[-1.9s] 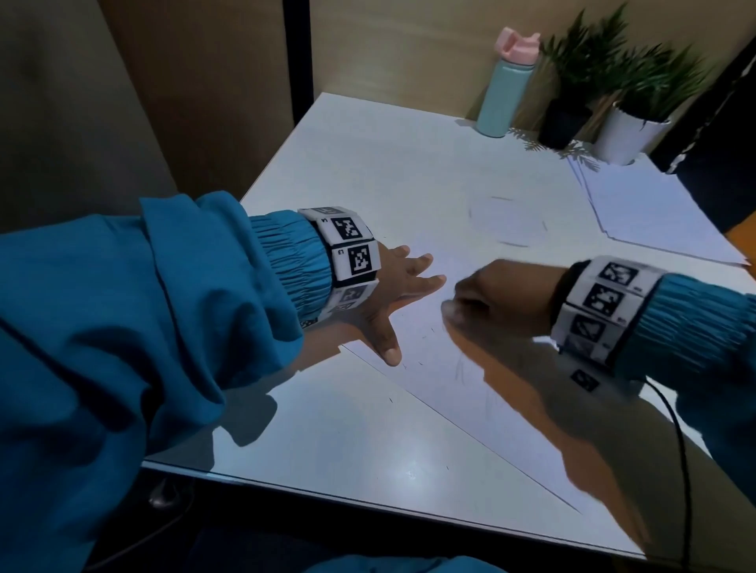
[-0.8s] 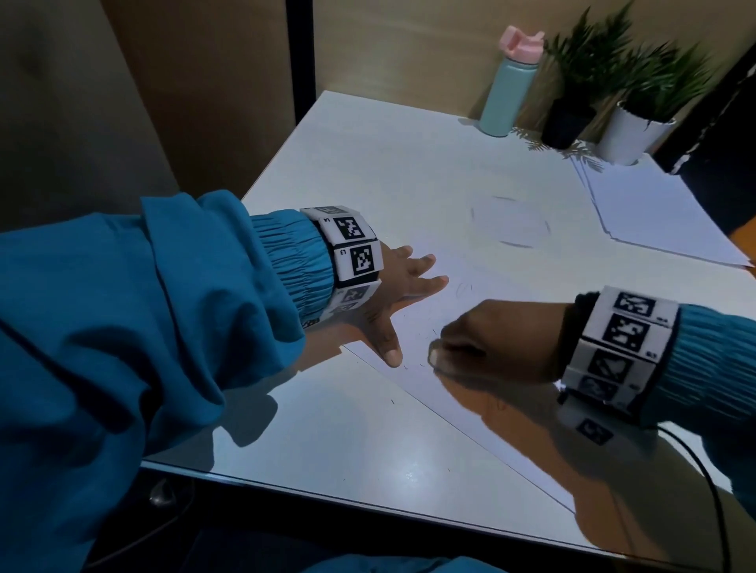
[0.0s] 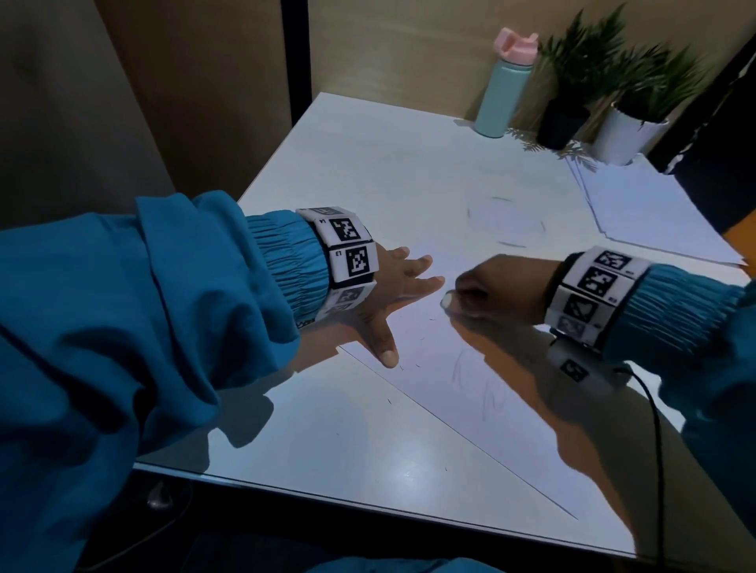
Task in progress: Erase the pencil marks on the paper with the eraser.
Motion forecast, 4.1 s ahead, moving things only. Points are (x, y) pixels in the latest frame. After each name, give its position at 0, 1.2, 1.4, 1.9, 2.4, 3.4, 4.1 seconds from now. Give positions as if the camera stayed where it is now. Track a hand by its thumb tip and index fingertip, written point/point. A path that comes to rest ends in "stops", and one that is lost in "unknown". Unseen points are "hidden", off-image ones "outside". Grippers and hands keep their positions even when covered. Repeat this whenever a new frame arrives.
small white eraser: (448, 301) (403, 337) (445, 287) (425, 313) (448, 288) (444, 289) (426, 323)
left hand: (402, 373)/(441, 274) (394, 360)/(435, 267) (395, 362)/(436, 268) (391, 358)/(438, 269) (393, 360)/(437, 268) (392, 358)/(439, 269) (393, 364)/(438, 269)
right hand: (445, 299)/(477, 310) (413, 329)/(439, 344) (452, 282)/(470, 290) (433, 310)/(441, 323) (450, 282)/(463, 295) (446, 287)/(460, 298) (426, 326)/(422, 328)

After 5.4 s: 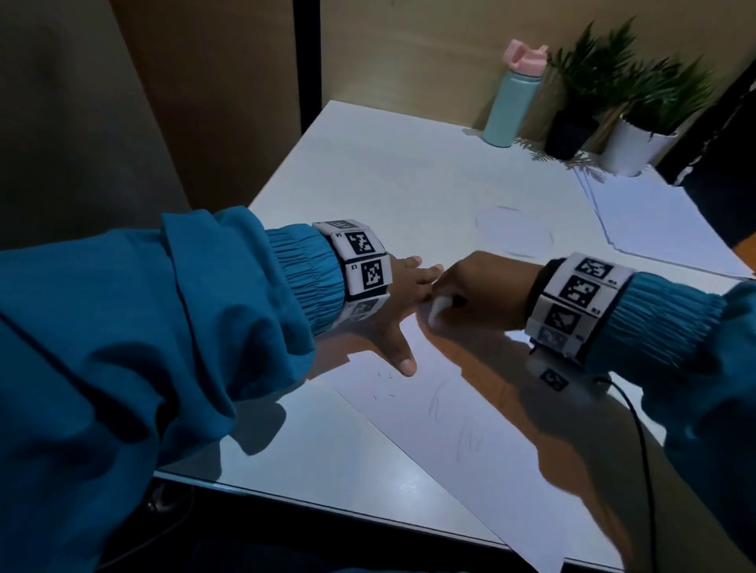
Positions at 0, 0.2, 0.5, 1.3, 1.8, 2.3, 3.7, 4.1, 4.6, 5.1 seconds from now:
small white eraser: (439, 308) (450, 294) (464, 283) (451, 329) (476, 291) (450, 312) (493, 287) stops
paper sheet with pencil marks: (454, 383) (454, 383) (454, 383) (454, 383) (454, 383) (454, 383) (474, 351) (459, 354) stops
left hand: (412, 368)/(451, 281) (411, 368)/(452, 277) (413, 371)/(454, 278) (410, 369)/(454, 281) (413, 380)/(450, 282) (410, 368)/(460, 284) (474, 361)/(463, 284) (440, 370)/(433, 288) (415, 389)/(403, 293) (396, 478)/(414, 364)
right hand: (443, 311)/(459, 321) (446, 292)/(462, 303) (460, 284)/(483, 295) (459, 323)/(466, 335) (476, 286)/(490, 300) (449, 310)/(459, 325) (500, 284)/(495, 293) stops

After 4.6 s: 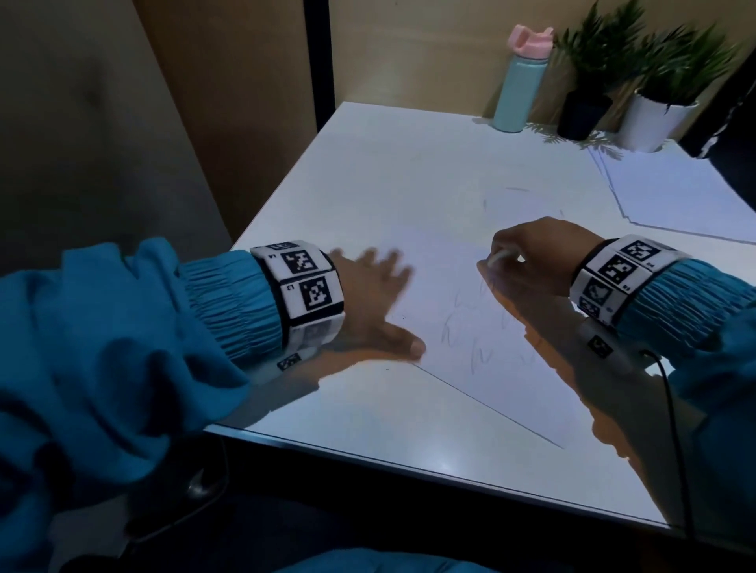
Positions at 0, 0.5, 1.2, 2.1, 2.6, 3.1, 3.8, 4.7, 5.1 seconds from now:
small white eraser: (499, 256) (497, 257) (498, 261) (431, 319) (450, 286) (443, 332) (433, 346) (467, 269) (454, 282)
left hand: (421, 353)/(411, 268) (402, 425)/(421, 331) (442, 367)/(461, 270) (423, 363)/(462, 276) (423, 365)/(461, 268) (421, 365)/(456, 264) (420, 366)/(453, 265) (422, 363)/(452, 260) (420, 362)/(451, 259)
right hand: (504, 255)/(505, 267) (502, 258)/(503, 268) (506, 260)/(505, 268) (427, 322)/(419, 321) (451, 280)/(464, 299) (437, 330)/(446, 340) (432, 340)/(449, 348) (462, 265)/(484, 277) (453, 281)/(476, 286)

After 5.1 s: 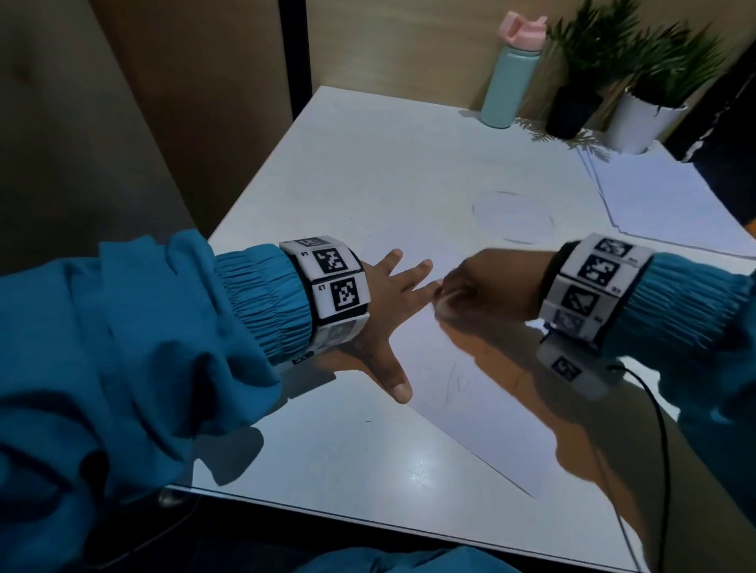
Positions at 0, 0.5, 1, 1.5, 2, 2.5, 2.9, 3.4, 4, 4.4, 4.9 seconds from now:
small white eraser: (444, 304) (454, 315) (464, 346) (463, 302) (417, 370) (454, 297) (464, 288) (447, 347) (445, 345) (426, 371) (428, 349)
right hand: (442, 301)/(467, 309) (449, 313)/(479, 324) (463, 343)/(492, 351) (457, 305)/(488, 317) (425, 369)/(446, 386) (453, 295)/(458, 306) (466, 298)/(467, 304) (456, 358)/(447, 358) (446, 346)/(461, 356) (426, 369)/(448, 374) (432, 351)/(454, 366)

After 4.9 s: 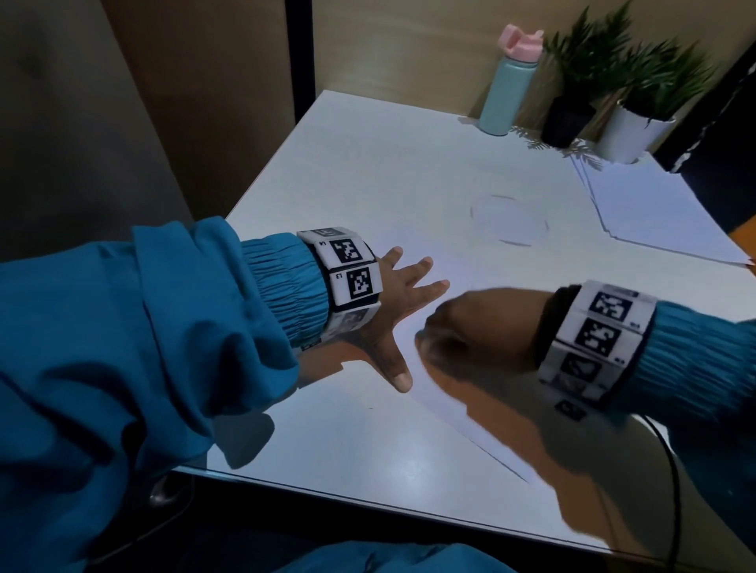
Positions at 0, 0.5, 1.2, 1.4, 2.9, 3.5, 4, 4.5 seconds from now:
small white eraser: (428, 341) (476, 282) (479, 286) (480, 286) (484, 269) (446, 290) (439, 298) (439, 315)
paper sheet with pencil marks: (445, 339) (435, 318) (433, 316) (433, 316) (440, 328) (424, 353) stops
left hand: (411, 389)/(444, 275) (412, 368)/(430, 259) (428, 403)/(419, 299) (420, 454)/(452, 353) (446, 344)/(454, 255) (426, 371)/(445, 271) (426, 367)/(442, 268) (424, 368)/(447, 274)
right hand: (431, 343)/(452, 358) (483, 284)/(499, 292) (490, 291)/(495, 293) (489, 291)/(494, 293) (490, 268)/(497, 282) (455, 292)/(461, 296) (445, 291)/(456, 298) (439, 312)/(473, 321)

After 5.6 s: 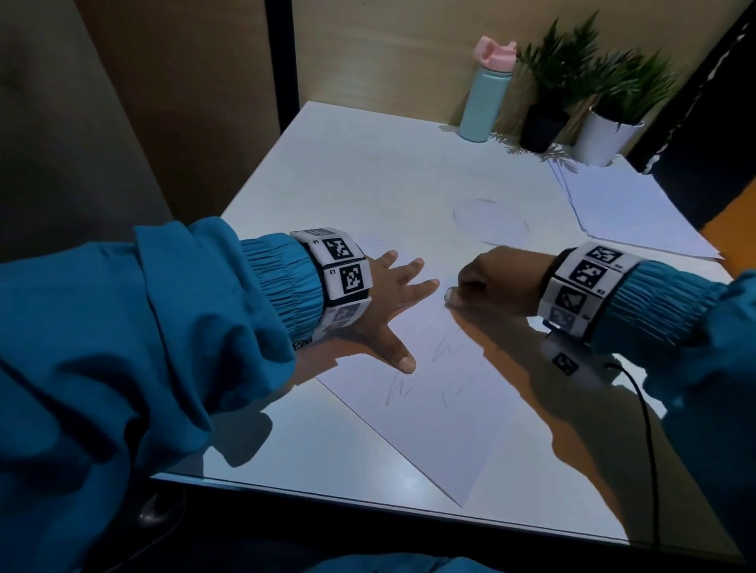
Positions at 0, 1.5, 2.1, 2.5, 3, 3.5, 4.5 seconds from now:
small white eraser: (451, 297) (417, 327) (457, 287) (455, 284) (456, 280) (428, 312) (421, 317)
paper sheet with pencil marks: (412, 356) (412, 356) (412, 356) (391, 336) stops
left hand: (412, 367)/(434, 276) (407, 379)/(433, 274) (410, 381)/(433, 274) (414, 356)/(433, 261) (419, 357)/(448, 272) (418, 356)/(458, 275) (419, 357)/(455, 274)
right hand: (444, 296)/(477, 305) (420, 322)/(444, 331) (459, 282)/(488, 295) (463, 280)/(471, 285) (458, 282)/(488, 290) (433, 313)/(459, 322) (423, 316)/(457, 326)

